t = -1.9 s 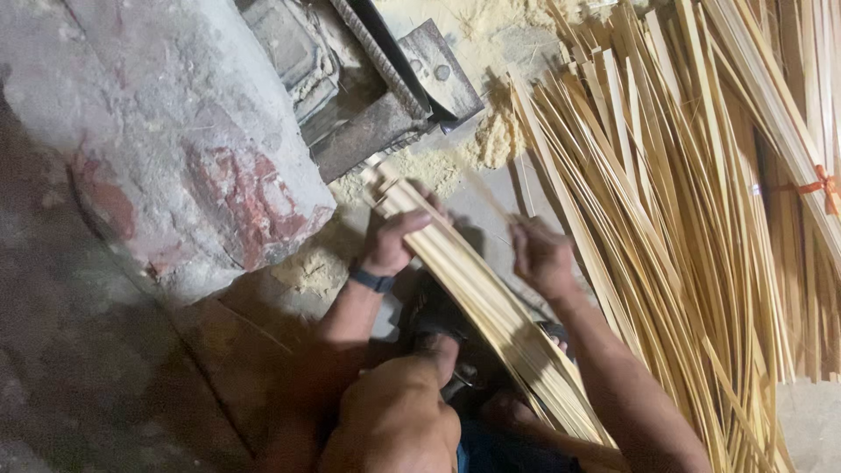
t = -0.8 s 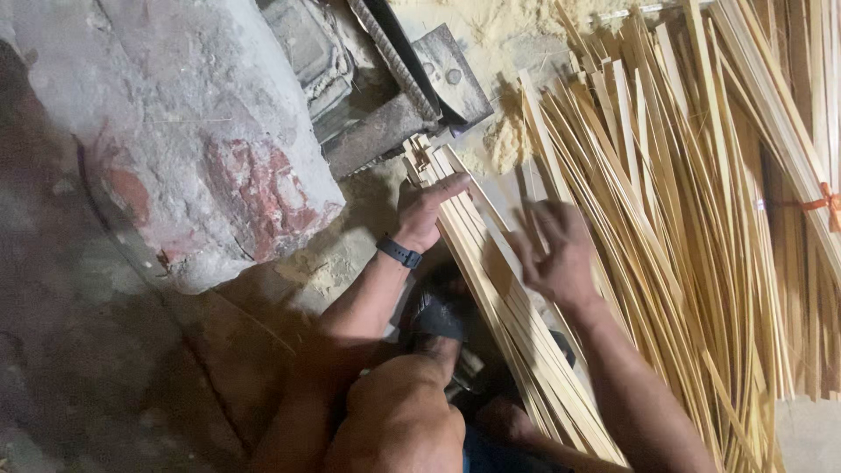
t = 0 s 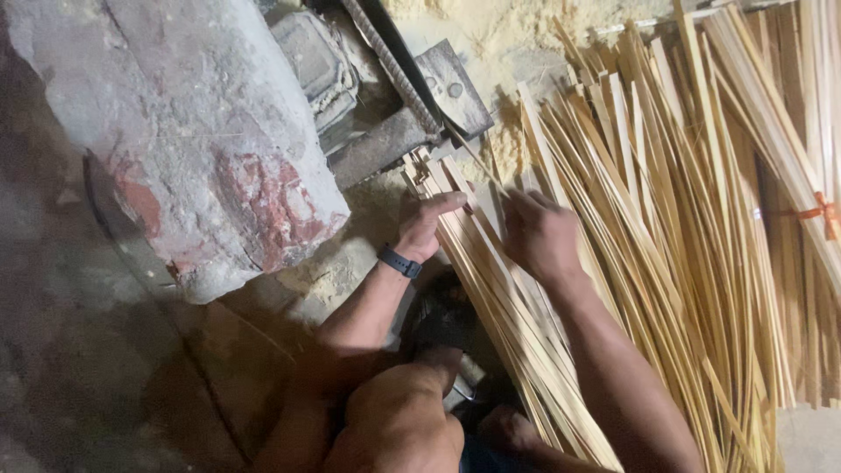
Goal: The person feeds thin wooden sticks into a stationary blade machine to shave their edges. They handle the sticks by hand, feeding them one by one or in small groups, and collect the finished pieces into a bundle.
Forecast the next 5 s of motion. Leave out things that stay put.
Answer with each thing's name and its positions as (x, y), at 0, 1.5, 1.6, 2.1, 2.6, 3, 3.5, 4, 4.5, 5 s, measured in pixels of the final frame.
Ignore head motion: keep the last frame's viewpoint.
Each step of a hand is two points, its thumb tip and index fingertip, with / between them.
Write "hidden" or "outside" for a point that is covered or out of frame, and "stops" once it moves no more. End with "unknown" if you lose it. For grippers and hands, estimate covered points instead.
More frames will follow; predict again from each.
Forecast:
thin wooden stick: hidden (522, 257) (529, 245) (504, 200) hidden hidden hidden hidden hidden hidden
thin wooden stick: hidden hidden hidden hidden hidden hidden hidden hidden (504, 292) (525, 218)
left hand: (459, 201)/(468, 189) (461, 198)/(471, 195) (461, 197)/(471, 197) (452, 200)/(459, 200) (455, 204)/(454, 178) (448, 205)/(451, 182) (453, 207)/(460, 187) (455, 213)/(476, 177) (450, 210)/(458, 177) (442, 200)/(451, 187)
right hand: (504, 198)/(501, 188) (504, 236)/(498, 222) (509, 219)/(505, 208) (475, 184)/(473, 161) (505, 242)/(500, 231) (493, 199)/(490, 195) (530, 211)/(527, 203) (474, 266)/(489, 225) (483, 259)/(485, 247) (505, 195)/(502, 184)

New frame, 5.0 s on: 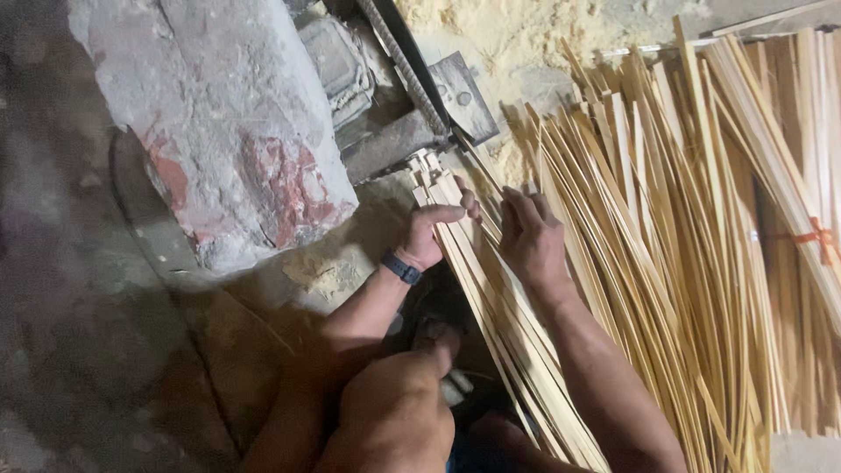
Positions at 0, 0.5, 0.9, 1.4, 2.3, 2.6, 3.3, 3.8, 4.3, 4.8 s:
thin wooden stick: (526, 226) (494, 205) hidden hidden hidden hidden hidden hidden hidden hidden
left hand: (447, 206)/(456, 194) (449, 202)/(461, 202) (464, 207)/(466, 205) (461, 203)/(473, 198) (465, 197)/(479, 192) (466, 201)/(473, 191) (455, 211)/(466, 214) (458, 205)/(467, 202) (451, 205)/(465, 204) (460, 204)/(469, 210)
right hand: (507, 203)/(505, 193) (469, 181)/(471, 169) (487, 251)/(494, 235) (512, 217)/(508, 214) (511, 222)/(505, 214) (503, 217)/(500, 206) (480, 181)/(477, 181) (519, 212)/(515, 210) (486, 180)/(481, 181) (508, 221)/(506, 211)

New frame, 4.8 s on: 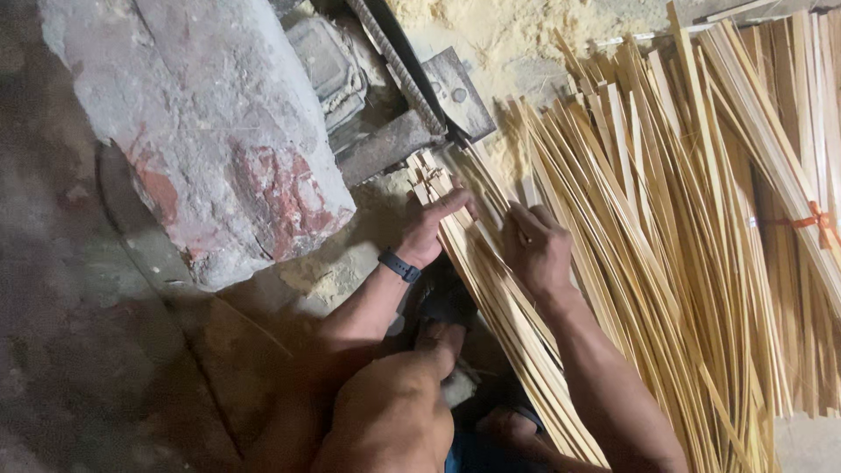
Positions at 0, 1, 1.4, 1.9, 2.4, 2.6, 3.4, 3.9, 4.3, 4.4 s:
right hand: (507, 217)/(504, 207) (507, 232)/(503, 221) (474, 182)/(475, 176) (506, 234)/(510, 213) (502, 208)/(500, 200) (482, 185)/(480, 176) (511, 218)/(507, 212) (489, 192)/(490, 199) (491, 254)/(493, 246) (492, 251)/(493, 243)

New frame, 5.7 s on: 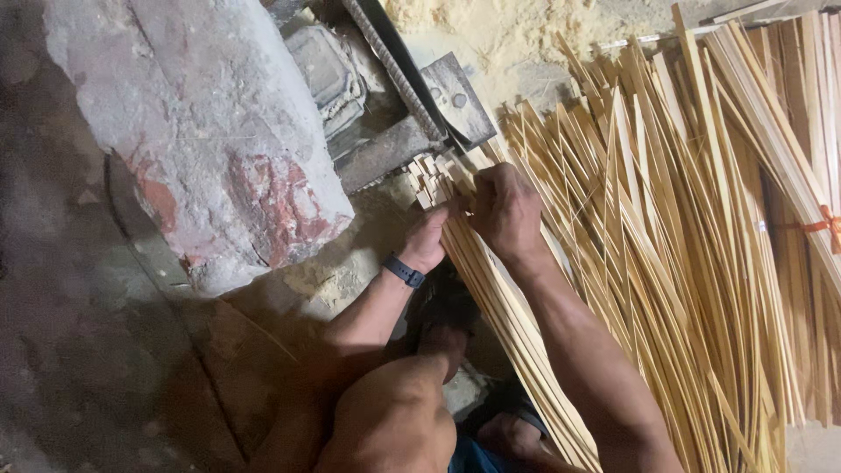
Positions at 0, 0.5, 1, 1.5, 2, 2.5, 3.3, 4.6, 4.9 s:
bundle of thin wooden sticks: (507, 319) (511, 326) (487, 334) (509, 328) (505, 324) (503, 323) (508, 317) (516, 323) (505, 319)
left hand: (450, 202)/(469, 200) (455, 213)/(464, 204) (415, 247)/(420, 235) (455, 222)/(463, 216) (449, 217)/(456, 216) (446, 211)/(462, 201) (458, 217)/(466, 215) (464, 210)/(462, 205) (459, 212)/(467, 213)
right hand: (486, 184)/(489, 186) (506, 231)/(501, 227) (479, 182)/(476, 192) (507, 247)/(514, 231) (503, 214)/(502, 212) (474, 175)/(473, 173) (481, 190)/(479, 185) (508, 241)/(499, 232) (487, 201)/(486, 194)

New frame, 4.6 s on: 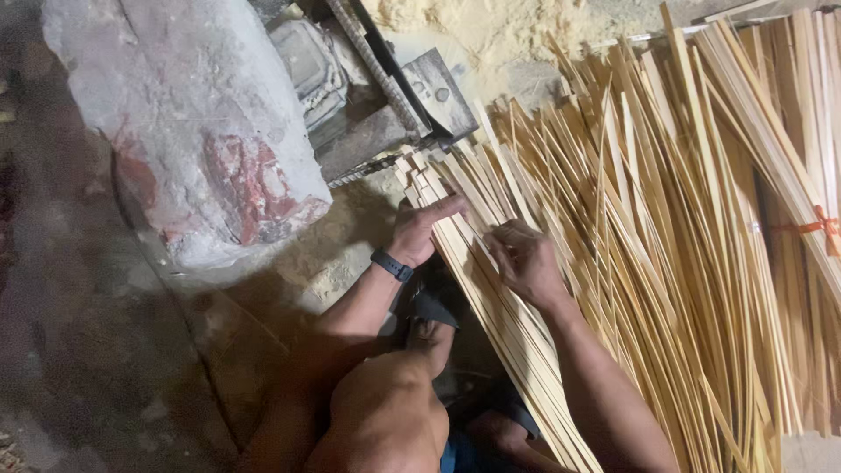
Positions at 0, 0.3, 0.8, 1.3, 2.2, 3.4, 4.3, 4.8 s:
left hand: (454, 206)/(454, 202) (451, 210)/(460, 210) (455, 212)/(466, 209) (450, 217)/(458, 219) (457, 215)/(464, 214) (452, 207)/(467, 204) (450, 210)/(459, 205) (463, 207)/(466, 205)
right hand: (496, 238)/(488, 229) (474, 196)/(474, 189) (516, 224)/(513, 214) (478, 187)/(474, 182) (492, 203)/(489, 195) (453, 180)/(461, 183) (464, 186)/(468, 181) (503, 246)/(502, 221)

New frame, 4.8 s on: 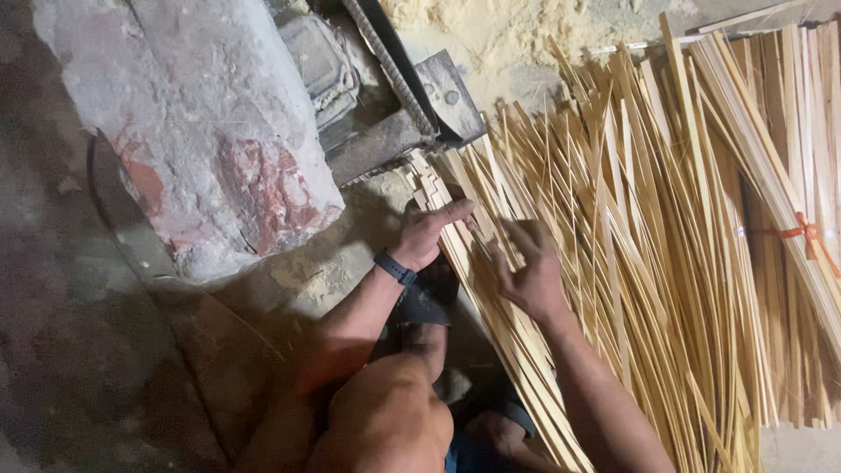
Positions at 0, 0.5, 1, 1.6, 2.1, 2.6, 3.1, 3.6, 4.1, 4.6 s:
left hand: (461, 209)/(464, 206) (445, 220)/(457, 209) (455, 214)/(464, 210) (450, 206)/(460, 198) (459, 204)/(462, 194) (458, 217)/(463, 209) (445, 212)/(451, 208) (457, 215)/(460, 210) (447, 228)/(460, 224) (458, 220)/(430, 234)
right hand: (503, 249)/(502, 224) (471, 186)/(470, 185) (524, 239)/(535, 219) (485, 199)/(482, 199) (529, 230)/(532, 214) (486, 224)/(483, 224) (462, 181)/(465, 177) (491, 242)/(488, 232) (463, 204)/(483, 210) (505, 221)/(502, 206)

